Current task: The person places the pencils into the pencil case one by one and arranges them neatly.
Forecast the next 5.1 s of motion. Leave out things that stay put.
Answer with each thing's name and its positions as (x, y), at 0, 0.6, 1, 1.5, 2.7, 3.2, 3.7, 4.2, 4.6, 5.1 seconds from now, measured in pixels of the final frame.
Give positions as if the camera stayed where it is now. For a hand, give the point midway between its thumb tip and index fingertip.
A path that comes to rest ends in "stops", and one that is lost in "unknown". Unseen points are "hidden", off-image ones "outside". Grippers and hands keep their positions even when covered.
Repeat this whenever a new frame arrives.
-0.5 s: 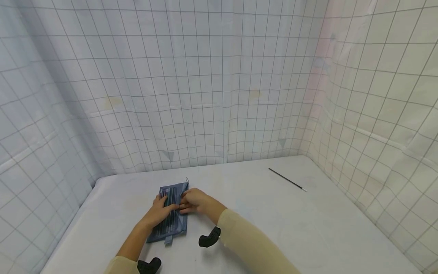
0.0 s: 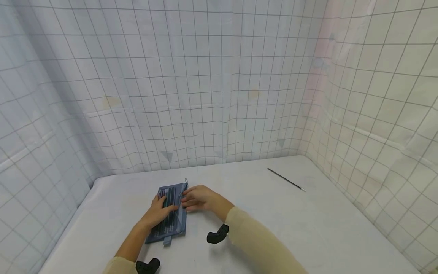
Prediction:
right hand: (177, 196) (193, 189) (203, 185) (221, 183) (263, 173) (275, 175) (282, 179) (282, 180) (282, 180) (275, 176)

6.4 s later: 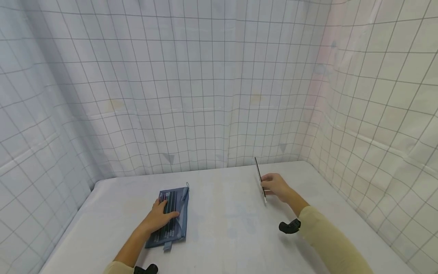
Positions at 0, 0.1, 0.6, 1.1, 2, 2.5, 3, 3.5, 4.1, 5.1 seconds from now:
thin black pencil with white tip: (261, 181) (260, 181) (255, 183) (248, 186) (233, 191) (224, 194) (209, 200) (195, 210) (186, 214) hidden
right hand: (254, 182) (253, 182) (248, 184) (241, 187) (227, 191) (216, 194) (202, 202) (188, 212) (177, 211) (180, 201)

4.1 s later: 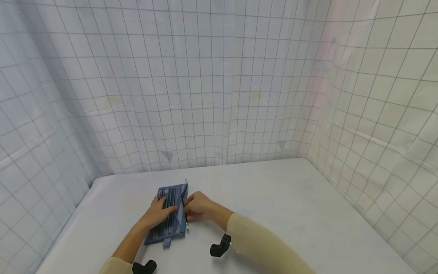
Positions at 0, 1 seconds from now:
right hand: (176, 208) (179, 199)

